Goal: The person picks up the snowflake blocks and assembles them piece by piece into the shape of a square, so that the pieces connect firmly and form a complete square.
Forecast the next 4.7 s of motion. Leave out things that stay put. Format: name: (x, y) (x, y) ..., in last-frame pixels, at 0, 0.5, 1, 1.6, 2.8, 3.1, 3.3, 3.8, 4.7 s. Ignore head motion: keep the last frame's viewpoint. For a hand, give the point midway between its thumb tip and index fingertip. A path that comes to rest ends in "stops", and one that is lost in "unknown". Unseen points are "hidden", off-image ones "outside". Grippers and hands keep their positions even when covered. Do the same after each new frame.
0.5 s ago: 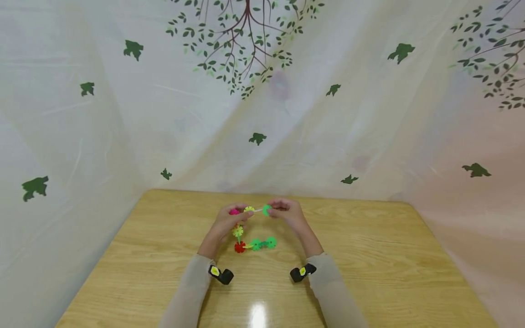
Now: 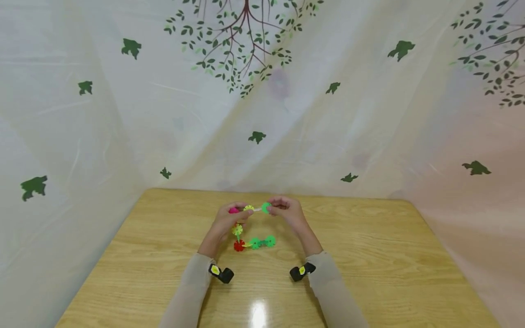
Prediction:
multicolored snowflake block assembly: (238, 231) (238, 231) (239, 230) (239, 231) (238, 229) (239, 230) (239, 231) (242, 235) (274, 257)
light green snowflake block: (266, 208) (265, 209) (265, 208) (266, 209) (265, 206) (264, 207) (264, 208) (268, 211) (247, 233)
left hand: (252, 209) (253, 209) (254, 210) (254, 210) (255, 207) (256, 208) (257, 209) (256, 210) (244, 227)
right hand: (268, 205) (267, 205) (268, 206) (269, 206) (269, 204) (268, 205) (268, 205) (270, 207) (243, 225)

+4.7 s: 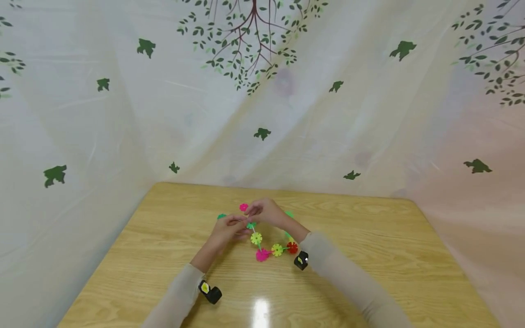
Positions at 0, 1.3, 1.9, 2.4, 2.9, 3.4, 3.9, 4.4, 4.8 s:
multicolored snowflake block assembly: (277, 250) (276, 258) (276, 257) (278, 257) stops
light green snowflake block: (251, 226) (251, 229) (253, 226) (257, 224) (258, 225) (259, 225) stops
pink snowflake block: (244, 208) (243, 208) (257, 216) (268, 216) (270, 220) stops
left hand: (248, 221) (247, 229) (251, 226) (255, 222) (256, 222) (258, 223) stops
right hand: (247, 218) (245, 209) (259, 215) (269, 215) (273, 222) stops

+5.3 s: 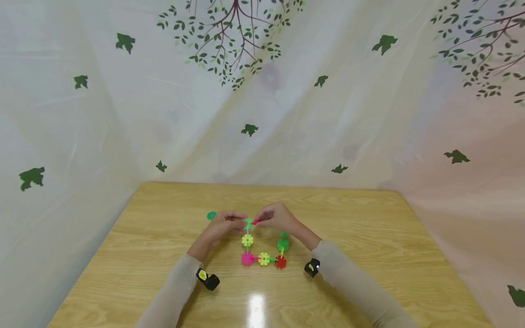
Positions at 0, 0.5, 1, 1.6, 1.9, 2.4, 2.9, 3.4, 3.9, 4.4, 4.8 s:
multicolored snowflake block assembly: (264, 259) (257, 262) (256, 263) (253, 265) (253, 265) (254, 266) (258, 263) (259, 262) stops
light green snowflake block: (249, 223) (240, 228) (238, 230) (237, 232) (237, 234) (239, 235) (241, 232) (243, 231) (243, 231) (244, 227) (244, 226)
pink snowflake block: (256, 222) (249, 227) (246, 228) (246, 231) (245, 231) (248, 231) (250, 227) stops
white snowflake block: (231, 216) (231, 216) (231, 216) (240, 216) (249, 214) (259, 215) (262, 223) stops
left hand: (246, 221) (238, 224) (236, 227) (236, 229) (237, 228) (244, 229) (246, 226) (247, 225) (246, 225) (249, 225) (252, 224)
right hand: (257, 224) (247, 212) (233, 216) (240, 217) (250, 215) (260, 216) (261, 221) stops

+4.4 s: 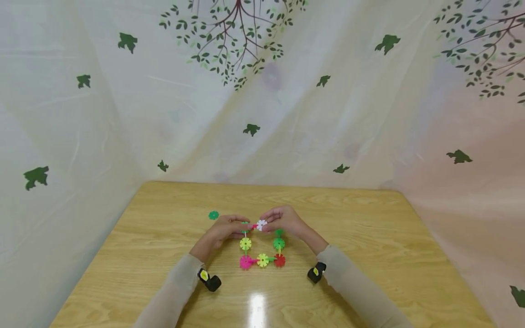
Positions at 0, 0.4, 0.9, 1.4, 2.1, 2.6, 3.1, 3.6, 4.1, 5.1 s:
dark green snowflake block: (214, 215) (214, 215) (214, 215) (214, 215) (214, 215) (214, 215) (214, 213) (234, 206) (246, 205) (272, 215)
right hand: (263, 224) (263, 224) (263, 224) (263, 225) (245, 205) (223, 208) (218, 213) (235, 207) (247, 207) (275, 215)

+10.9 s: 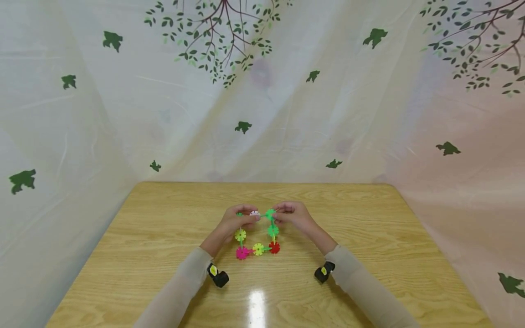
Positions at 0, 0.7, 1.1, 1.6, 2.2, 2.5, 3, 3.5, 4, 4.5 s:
multicolored snowflake block assembly: (258, 249) (261, 247) (260, 247) (257, 248) (262, 244) (265, 242) (266, 242) (265, 241) (265, 231) (262, 224)
light green snowflake block: (240, 215) (242, 215) (242, 215) (239, 214) (244, 212) (249, 211) (250, 210) (250, 208) (247, 201) (244, 196)
pink snowflake block: hidden hidden hidden hidden (253, 212) (256, 210) (257, 210) (258, 208) (256, 200) (253, 195)
white snowflake block: (255, 215) (256, 214) (256, 214) (254, 213) (260, 212) (264, 210) (265, 211) (265, 209) (263, 199) (260, 195)
dark green snowflake block: (263, 215) (265, 214) (265, 214) (263, 214) (269, 212) (272, 210) (274, 211) (274, 209) (271, 199) (268, 195)
left hand: (259, 213) (261, 213) (261, 213) (258, 212) (249, 211) (246, 216) (247, 219) (247, 217) (245, 208) (242, 203)
right hand: (273, 213) (274, 211) (274, 211) (272, 211) (278, 213) (282, 211) (284, 211) (283, 209) (282, 200) (278, 193)

